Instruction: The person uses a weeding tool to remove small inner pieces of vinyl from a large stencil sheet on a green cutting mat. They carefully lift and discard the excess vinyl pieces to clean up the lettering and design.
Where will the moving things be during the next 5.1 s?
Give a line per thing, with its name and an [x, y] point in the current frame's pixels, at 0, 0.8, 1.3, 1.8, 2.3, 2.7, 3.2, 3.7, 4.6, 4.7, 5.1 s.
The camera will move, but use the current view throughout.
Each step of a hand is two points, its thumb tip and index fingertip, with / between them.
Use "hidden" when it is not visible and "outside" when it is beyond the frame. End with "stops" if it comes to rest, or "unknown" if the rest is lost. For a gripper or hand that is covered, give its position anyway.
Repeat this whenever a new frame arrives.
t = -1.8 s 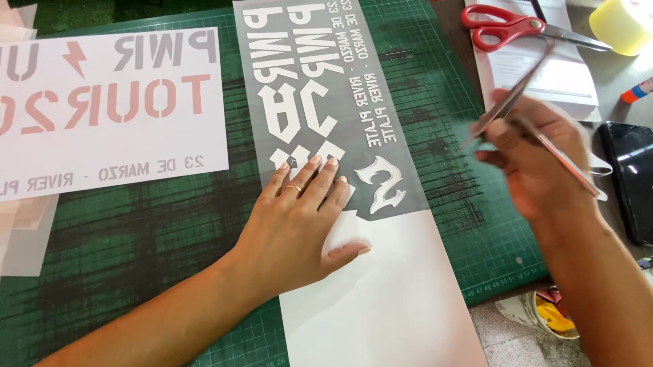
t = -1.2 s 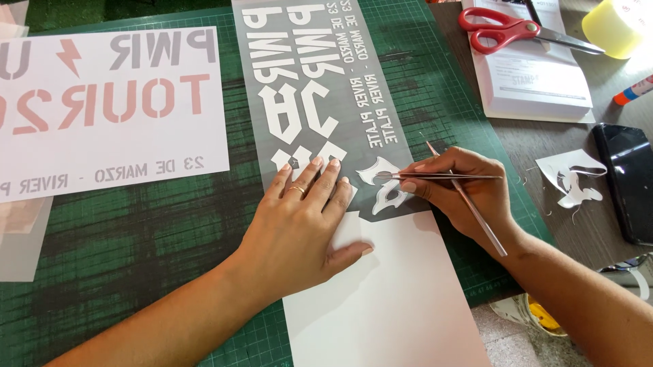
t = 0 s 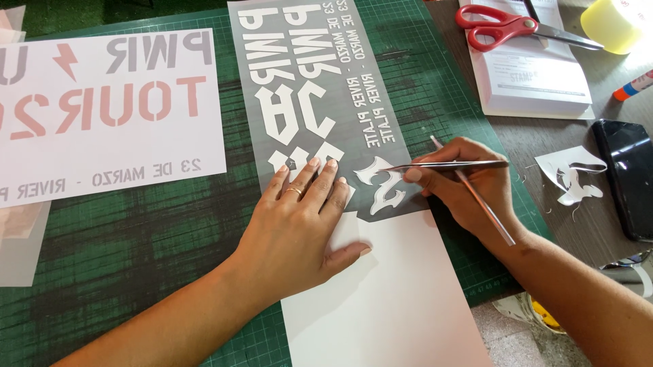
metal tweezers: [449, 165] [498, 98] [491, 126] stops
metal weeding hook tool: [475, 194] [500, 130] [498, 310] [516, 291] [465, 262] [457, 262] [458, 264] [460, 264] [458, 260] [458, 259] [453, 263]
long white vinyl stencil sheet: [339, 173] [339, 173] [339, 173] [351, 205] stops
left hand: [369, 249]/[343, 188] [366, 249]/[343, 187] [384, 303]/[345, 192] [370, 311]/[391, 265] [388, 277]/[387, 263] [389, 279]/[390, 260] stops
right hand: [408, 171]/[424, 171] [485, 108]/[508, 113] [437, 353]/[454, 319] [487, 256]/[481, 287] [431, 254]/[445, 246] [421, 255]/[440, 252] [419, 260]/[439, 255] [419, 259]/[439, 256] [421, 248]/[434, 251] [421, 249]/[436, 251] [416, 255]/[435, 249]

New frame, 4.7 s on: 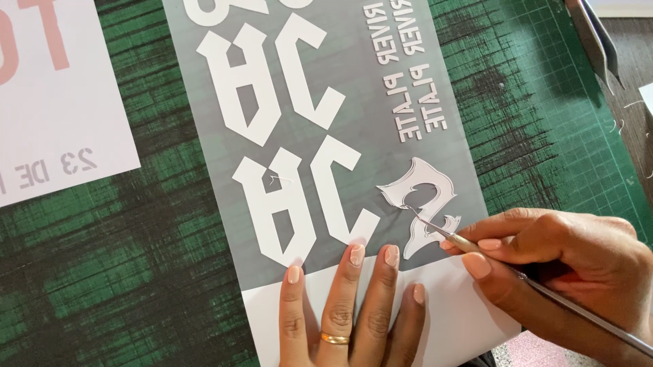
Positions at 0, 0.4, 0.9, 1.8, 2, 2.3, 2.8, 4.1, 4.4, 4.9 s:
metal weeding hook tool: [531, 283] [525, 292] [516, 294] [525, 291] [546, 279] [541, 286] [541, 279] [546, 286] [544, 285] [550, 292]
right hand: [466, 262]/[491, 264] [458, 271]/[492, 266] [461, 271]/[471, 279] [460, 270]/[467, 271] [476, 253]/[494, 250] [461, 258]/[486, 253] [464, 254]/[491, 253] [470, 253]/[496, 257] [466, 252]/[488, 253] [469, 255]/[501, 260]

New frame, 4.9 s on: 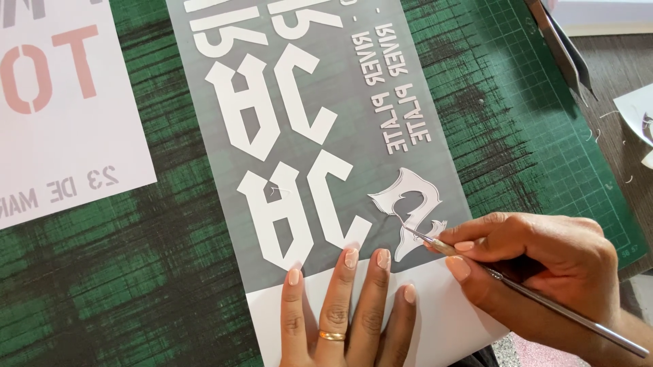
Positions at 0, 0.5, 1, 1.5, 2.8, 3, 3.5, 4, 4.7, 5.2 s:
metal weeding hook tool: [525, 292] [528, 293] [515, 281] [498, 275] [508, 278] [508, 275] [503, 271] [512, 275] stops
right hand: [452, 259]/[482, 263] [455, 259]/[481, 266] [444, 267]/[452, 244] [456, 256]/[434, 230] [466, 258]/[443, 235] [464, 253]/[442, 234] [457, 248]/[435, 228] [467, 250]/[443, 237] stops

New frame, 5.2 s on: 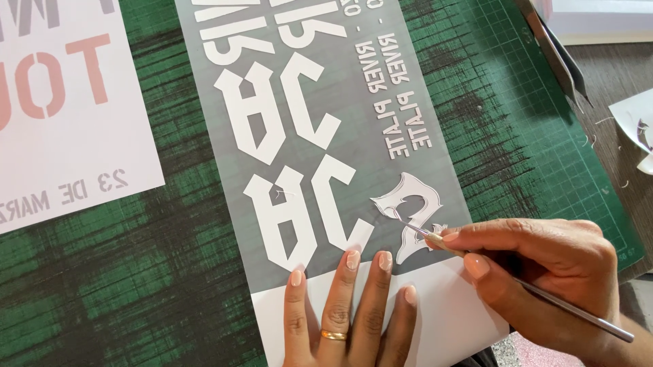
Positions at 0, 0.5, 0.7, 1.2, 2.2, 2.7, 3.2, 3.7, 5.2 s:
metal weeding hook tool: [513, 278] [512, 277] [514, 278] [520, 280] [514, 277] [516, 277] [517, 276] [532, 278] [619, 286]
left hand: [412, 300]/[409, 288] [412, 300]/[409, 287] [413, 301]/[410, 288] [411, 302]/[409, 289] [417, 304]/[408, 287] [415, 305]/[408, 289] [413, 302]/[408, 289] [410, 303]/[408, 291] [391, 311]/[419, 292]
right hand: [469, 256]/[447, 239] [470, 256]/[445, 236] [471, 258]/[446, 240] [475, 255]/[455, 242] [471, 254]/[449, 238] [470, 253]/[451, 237] [476, 252]/[452, 237] [481, 250]/[463, 241] [602, 263]/[570, 243]

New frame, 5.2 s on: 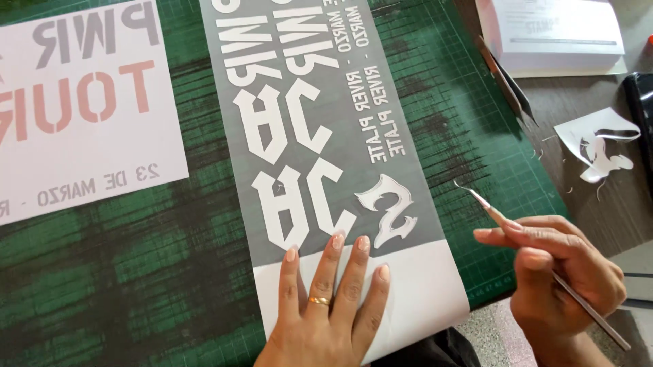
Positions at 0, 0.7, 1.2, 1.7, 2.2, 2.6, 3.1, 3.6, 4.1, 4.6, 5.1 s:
metal tweezers: [507, 84] [507, 84] [507, 84] [507, 84] [507, 84] [507, 84] [507, 84] [487, 67] [431, 150] [433, 144] [478, 131]
metal weeding hook tool: [546, 265] [499, 253] [495, 244] [493, 245] [497, 245] [497, 245] [517, 252] [540, 87] [456, 138] [453, 139] [493, 141]
left hand: [368, 289]/[388, 267] [369, 361]/[386, 268] [368, 356]/[387, 269] [366, 356]/[386, 269] [366, 359]/[387, 269] [369, 358]/[388, 269] [365, 366]/[384, 270] stops
right hand: [530, 245]/[513, 234] [451, 228]/[457, 233] [450, 220]/[453, 231] [452, 222]/[454, 231] [453, 222]/[457, 232] [455, 221]/[460, 231] [469, 227]/[461, 203] [501, 94]/[506, 91] [422, 170]/[415, 154] [419, 166]/[413, 156] [461, 153]/[462, 142]

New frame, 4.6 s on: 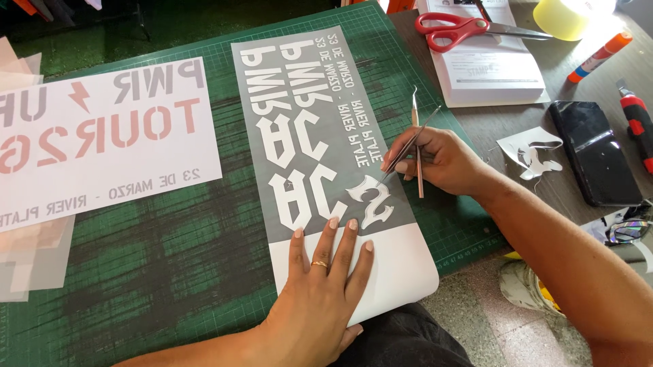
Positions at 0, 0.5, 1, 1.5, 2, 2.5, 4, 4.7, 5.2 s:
metal tweezers: [404, 150] [434, 138] [489, 122] [467, 122] [469, 127] stops
metal weeding hook tool: [417, 145] [446, 145] [503, 143] [496, 128] [547, 222] [442, 196] [412, 180] [447, 177] [494, 165]
long white vinyl stencil sheet: [333, 194] [333, 194] [336, 185] [317, 144] [315, 143] [314, 142] stops
left hand: [361, 333]/[371, 246] [360, 332]/[370, 246] [386, 344]/[370, 234] [365, 253]/[347, 182] [359, 248]/[340, 180] [281, 180]/[293, 167] [332, 212]/[339, 188] [332, 211]/[343, 186] [333, 215]/[347, 189]
right hand: [395, 166]/[391, 159] [424, 155]/[425, 148] [491, 149]/[487, 143] [480, 140]/[481, 128] [527, 201]/[518, 192] [406, 197]/[413, 190] [379, 183]/[391, 184] [418, 187]/[432, 182] [450, 178]/[470, 175]

